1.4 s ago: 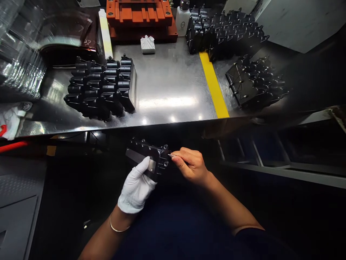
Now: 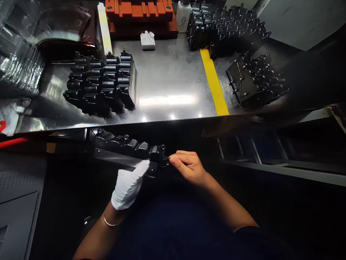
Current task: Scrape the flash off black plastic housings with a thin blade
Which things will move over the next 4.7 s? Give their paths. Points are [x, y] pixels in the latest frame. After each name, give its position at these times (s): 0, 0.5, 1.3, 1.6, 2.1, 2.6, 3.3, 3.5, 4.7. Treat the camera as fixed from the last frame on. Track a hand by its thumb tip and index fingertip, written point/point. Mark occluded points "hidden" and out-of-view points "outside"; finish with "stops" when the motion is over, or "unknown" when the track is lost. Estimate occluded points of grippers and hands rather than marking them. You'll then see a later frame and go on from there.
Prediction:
black plastic housing: [130, 154] [125, 154] [129, 155] [131, 151] [138, 156] [146, 159] [139, 153] [148, 156] [158, 165]
thin metal blade: [170, 158] [168, 159] [183, 153] [171, 151] [189, 160] [192, 156] [191, 165] [189, 157] [190, 166]
left hand: [151, 158]/[143, 144] [152, 162]/[141, 144] [153, 160]/[148, 155] [151, 158]/[150, 154] [155, 163]/[156, 162] [156, 163]/[161, 161] [142, 155]/[147, 153] [148, 157]/[154, 156] [153, 157]/[163, 164]
right hand: [170, 160]/[167, 166] [169, 160]/[169, 170] [173, 149]/[169, 146] [173, 153]/[169, 152] [171, 168]/[177, 170] [171, 170]/[179, 167] [176, 181]/[184, 178] [173, 174]/[178, 161] [172, 184]/[164, 166]

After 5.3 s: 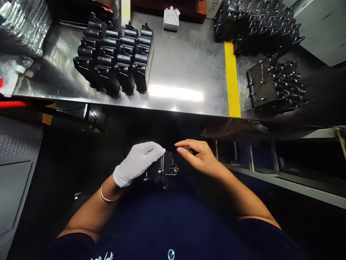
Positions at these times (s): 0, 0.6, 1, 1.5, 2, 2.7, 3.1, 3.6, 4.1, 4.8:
thin metal blade: [189, 149] [177, 160] [177, 160] [181, 151] [176, 156] [176, 164] [177, 161] [177, 163] [189, 164] [191, 156]
left hand: [164, 149]/[162, 156] [166, 149]/[161, 159] [166, 150]/[161, 158] [165, 151]/[162, 158] [163, 151]/[163, 157] [164, 151]/[160, 158] [162, 147]/[158, 155] [164, 150]/[160, 154] [166, 154]/[162, 159] [162, 142]/[159, 150]
right hand: [178, 149]/[175, 146] [179, 159]/[167, 151] [178, 161]/[168, 153] [182, 150]/[177, 155] [176, 154]/[177, 162] [177, 162]/[179, 170] [178, 158]/[178, 165] [178, 161]/[182, 171] [172, 184]/[189, 178] [172, 169]/[182, 163]

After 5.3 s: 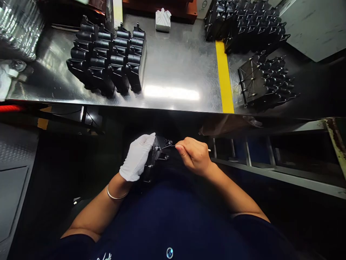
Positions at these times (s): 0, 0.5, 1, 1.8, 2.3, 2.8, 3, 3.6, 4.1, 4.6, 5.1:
black plastic housing: [157, 155] [157, 155] [157, 155] [163, 154] [168, 103] [142, 59] stops
black plastic housing: [250, 82] [250, 82] [250, 82] [250, 82] [250, 82] [250, 82] [253, 81] [169, 115] [170, 128] stops
thin metal blade: [187, 147] [187, 149] [184, 149] [187, 155] [186, 111] [266, 107] [298, 106] [192, 120] [203, 105] stops
left hand: [155, 133]/[154, 147] [155, 134]/[155, 146] [154, 133]/[154, 145] [155, 136]/[154, 141] [151, 115]/[148, 110] [145, 129]/[145, 127] [149, 130]/[149, 129] [175, 115]/[170, 108] [167, 125]/[167, 116] stops
right hand: [178, 147]/[177, 152] [175, 146]/[174, 149] [176, 151]/[174, 156] [170, 174]/[183, 165] [166, 116]/[171, 100] [189, 58]/[193, 53] [265, 74]/[269, 72] [183, 119]/[185, 117] [184, 98]/[186, 103] stops

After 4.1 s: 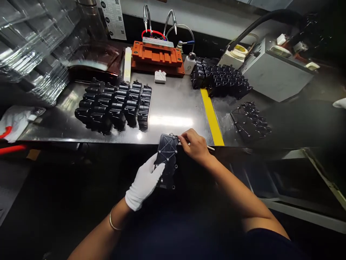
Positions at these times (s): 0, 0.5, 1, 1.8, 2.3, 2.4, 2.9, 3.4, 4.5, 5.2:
thin metal blade: [196, 142] [195, 142] [195, 141] [195, 142] [197, 153] [197, 150] [199, 149] [181, 150] [197, 156] [195, 159]
right hand: [179, 136]/[181, 140] [179, 136]/[182, 140] [180, 136]/[182, 139] [179, 136]/[182, 140] [179, 150]/[183, 153] [179, 150]/[183, 153] [179, 149]/[183, 153] [178, 148]/[183, 150] [180, 150]/[184, 154] [181, 153]/[184, 158]

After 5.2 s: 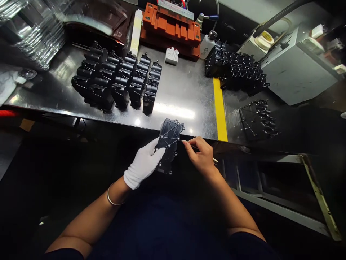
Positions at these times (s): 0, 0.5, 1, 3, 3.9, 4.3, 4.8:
black plastic housing: [168, 145] [165, 169] [148, 162] [143, 154] [113, 161] [119, 159] [111, 153]
thin metal blade: [199, 150] [194, 159] [178, 168] [180, 170] [154, 162] [154, 162] [162, 172]
left hand: [166, 149]/[168, 138] [160, 172]/[168, 159] [151, 173]/[152, 164] [144, 163]/[144, 152] [142, 156]/[121, 144] [141, 157]/[111, 146] [137, 158]/[119, 143]
right hand: [185, 142]/[186, 148] [186, 149]/[184, 149] [171, 167]/[168, 161] [163, 175]/[164, 159] [156, 165]/[154, 166] [158, 164]/[156, 165] [159, 176]/[158, 172]

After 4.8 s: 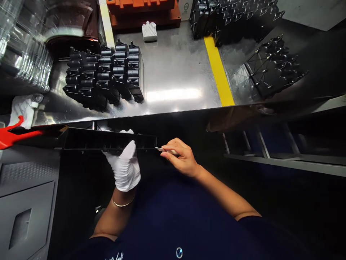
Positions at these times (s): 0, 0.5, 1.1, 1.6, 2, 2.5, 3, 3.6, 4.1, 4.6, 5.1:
black plastic housing: [110, 140] [142, 142] [160, 153] [153, 170] [150, 179] [159, 164] [161, 147] [162, 153] [160, 153] [161, 158] [170, 174]
thin metal blade: [165, 150] [173, 151] [181, 132] [196, 137] [193, 136] [176, 134] [194, 139] [197, 145] [199, 143] [200, 145] [197, 143]
left hand: [134, 140]/[115, 131] [141, 141]/[141, 138] [163, 156]/[162, 141] [152, 167]/[162, 156] [152, 171]/[165, 170] [163, 164]/[166, 150] [162, 158]/[149, 139] [163, 166]/[156, 145] [164, 161]/[155, 149] [157, 163]/[153, 151] [159, 172]/[162, 161]
right hand: [163, 154]/[161, 151] [169, 152]/[166, 150] [175, 133]/[174, 133] [182, 147]/[181, 145] [180, 149]/[178, 146] [176, 137]/[176, 144] [176, 150]/[181, 142] [177, 163]/[190, 156] [177, 157]/[189, 153] [185, 149]/[192, 154] [181, 147]/[191, 153]

